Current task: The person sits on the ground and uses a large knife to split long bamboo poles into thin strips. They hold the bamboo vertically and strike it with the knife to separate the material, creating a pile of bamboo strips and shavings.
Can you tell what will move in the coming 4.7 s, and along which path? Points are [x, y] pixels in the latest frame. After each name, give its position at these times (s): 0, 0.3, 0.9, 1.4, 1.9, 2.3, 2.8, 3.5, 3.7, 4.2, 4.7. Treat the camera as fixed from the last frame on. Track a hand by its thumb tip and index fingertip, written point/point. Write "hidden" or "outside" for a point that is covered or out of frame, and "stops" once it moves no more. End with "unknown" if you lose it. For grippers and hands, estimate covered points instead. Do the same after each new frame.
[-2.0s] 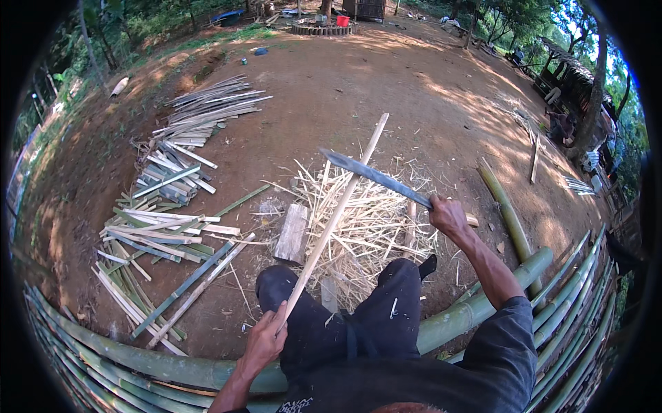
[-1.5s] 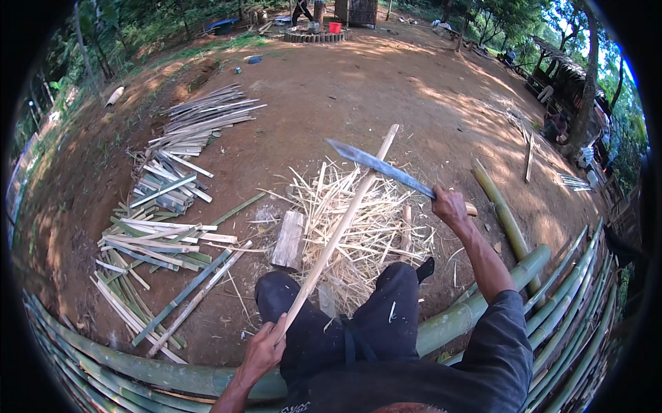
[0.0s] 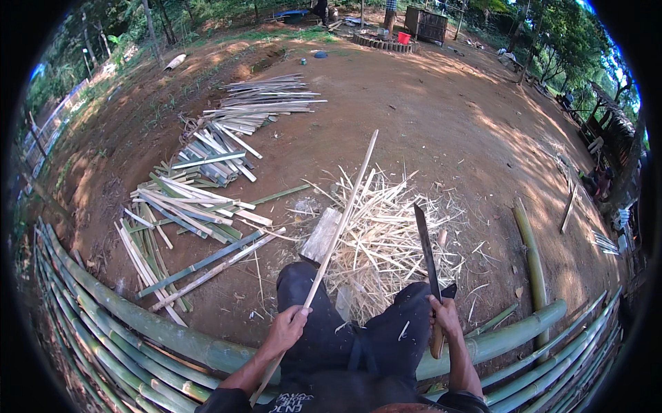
machete with wooden handle: [430, 271] [412, 290] [417, 292] [419, 291] [420, 290] stops
split bamboo strip: [325, 263] [307, 272] [302, 268] [272, 224] [267, 256] [258, 254] [251, 278] [247, 285] [246, 286] [245, 285] [248, 281]
left hand: [306, 310]/[310, 312] [300, 307]/[307, 307] [298, 300]/[305, 298] [266, 244]/[280, 246] [269, 269]/[278, 284] [260, 264]/[271, 278] [240, 264]/[258, 259] [231, 275]/[251, 262] [229, 275]/[248, 263] [232, 280]/[246, 269] [239, 277]/[249, 272]
right hand: [431, 297]/[426, 302] [415, 318]/[409, 320] [417, 313]/[410, 318] [418, 312]/[411, 317] [420, 310]/[413, 317] [423, 309]/[415, 316] stops

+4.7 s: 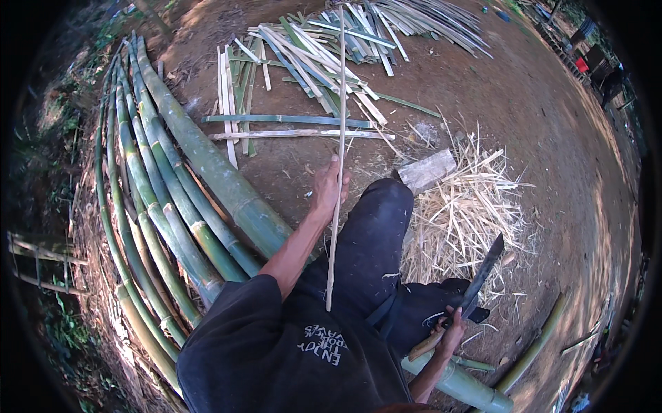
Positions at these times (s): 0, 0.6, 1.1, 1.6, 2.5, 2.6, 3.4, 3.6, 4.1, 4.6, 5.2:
machete with wooden handle: [474, 289] [433, 207] [422, 216] [432, 203] [430, 213] [429, 215] [455, 198] [445, 209] [523, 178] [502, 266] [476, 289]
split bamboo strip: [340, 165] [384, 185] [409, 189] [414, 188] [429, 185] [430, 186] [434, 183] [442, 178] [445, 184] [402, 180] [388, 181]
left hand: [336, 156]/[346, 156] [394, 157]/[413, 159] [414, 165]/[430, 168] [419, 176]/[437, 175] [431, 166]/[432, 188] [430, 165]/[431, 188] [438, 158]/[440, 173] [444, 163]/[451, 179] [445, 172]/[449, 184] [419, 146]/[439, 152] [393, 159]/[406, 167]
right hand: [462, 308]/[448, 308] [450, 270]/[456, 258] [454, 271]/[461, 258] [455, 261]/[461, 253] [471, 266]/[477, 257] [471, 265]/[476, 257] [473, 262]/[481, 252] [475, 265]/[482, 255] [516, 219]/[513, 227] [479, 295]/[473, 302] [454, 312]/[445, 320]

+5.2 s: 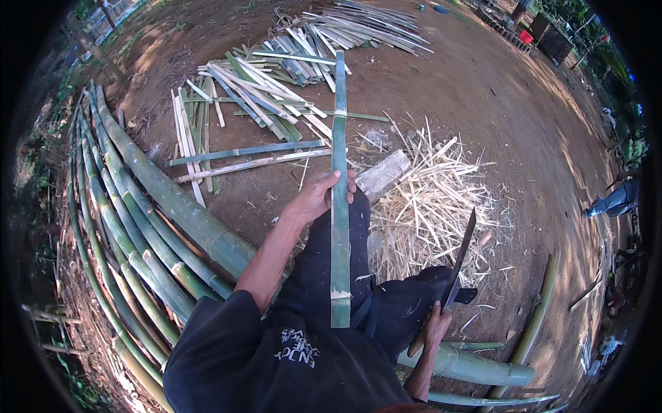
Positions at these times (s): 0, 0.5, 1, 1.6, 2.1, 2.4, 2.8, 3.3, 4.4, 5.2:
machete with wooden handle: [455, 274] [462, 272] [459, 267] [443, 276] stops
split bamboo strip: [339, 191] [305, 152] [253, 85] hidden hidden hidden hidden hidden hidden hidden
left hand: [339, 170]/[354, 175] [288, 112]/[302, 116] [373, 210]/[377, 207] [388, 230]/[388, 242] [387, 240]/[387, 239] [383, 232]/[383, 238] [372, 234]/[384, 235] [376, 238]/[381, 239] [372, 240]/[380, 239] [383, 237]/[386, 239]
right hand: [439, 301]/[433, 311] [442, 303]/[437, 313] [443, 299]/[438, 310] [431, 301]/[430, 309] stops

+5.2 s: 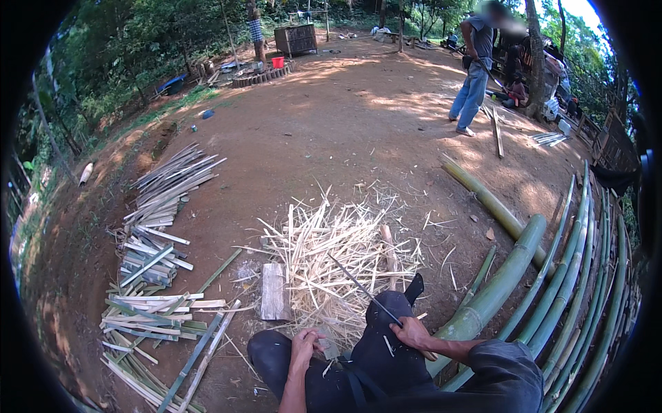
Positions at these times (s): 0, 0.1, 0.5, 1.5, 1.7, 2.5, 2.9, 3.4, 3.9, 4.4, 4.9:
left hand: [314, 335]/[318, 332] [330, 336]/[335, 329] [352, 344]/[359, 337] [353, 339]/[355, 342] [351, 340]/[353, 344] [353, 344]/[353, 349] [348, 350]/[345, 347] [341, 343]/[341, 337] [338, 337]/[341, 340] [346, 349]/[330, 335] [333, 381]/[338, 371]

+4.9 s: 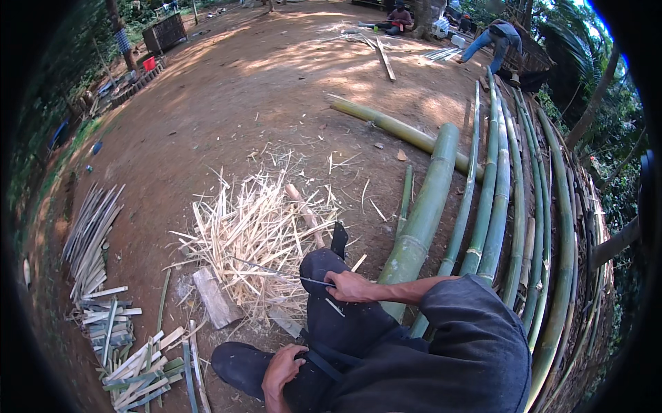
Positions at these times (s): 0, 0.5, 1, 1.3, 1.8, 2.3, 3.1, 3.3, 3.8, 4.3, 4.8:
machete with wooden handle: [305, 279] [306, 278] [304, 278] [305, 278] [305, 278] [304, 279] [304, 272] [294, 257] [283, 260] [308, 264] [314, 242]
left hand: [305, 362]/[305, 350] [291, 357]/[287, 354] [274, 356]/[275, 352] [235, 318]/[239, 316] [241, 319]/[244, 314] [240, 321]/[246, 316] [249, 313]/[232, 302] [283, 293]/[258, 272] [261, 282]/[216, 257] [174, 357]/[172, 351] [229, 389]/[226, 389]

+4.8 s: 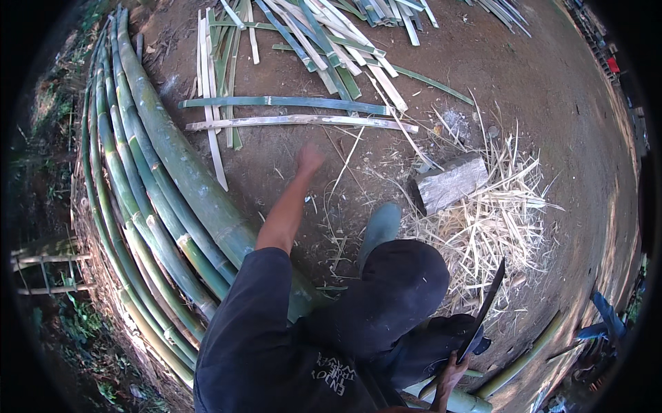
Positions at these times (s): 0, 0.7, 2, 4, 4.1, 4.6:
rough split bamboo strip: [301, 120] [308, 121] [596, 213] [601, 186] [604, 192] hidden
left hand: [315, 153]/[313, 146] [282, 119]/[279, 122] [594, 117]/[571, 86] [628, 124]/[595, 86] [629, 134]/[596, 92] unknown

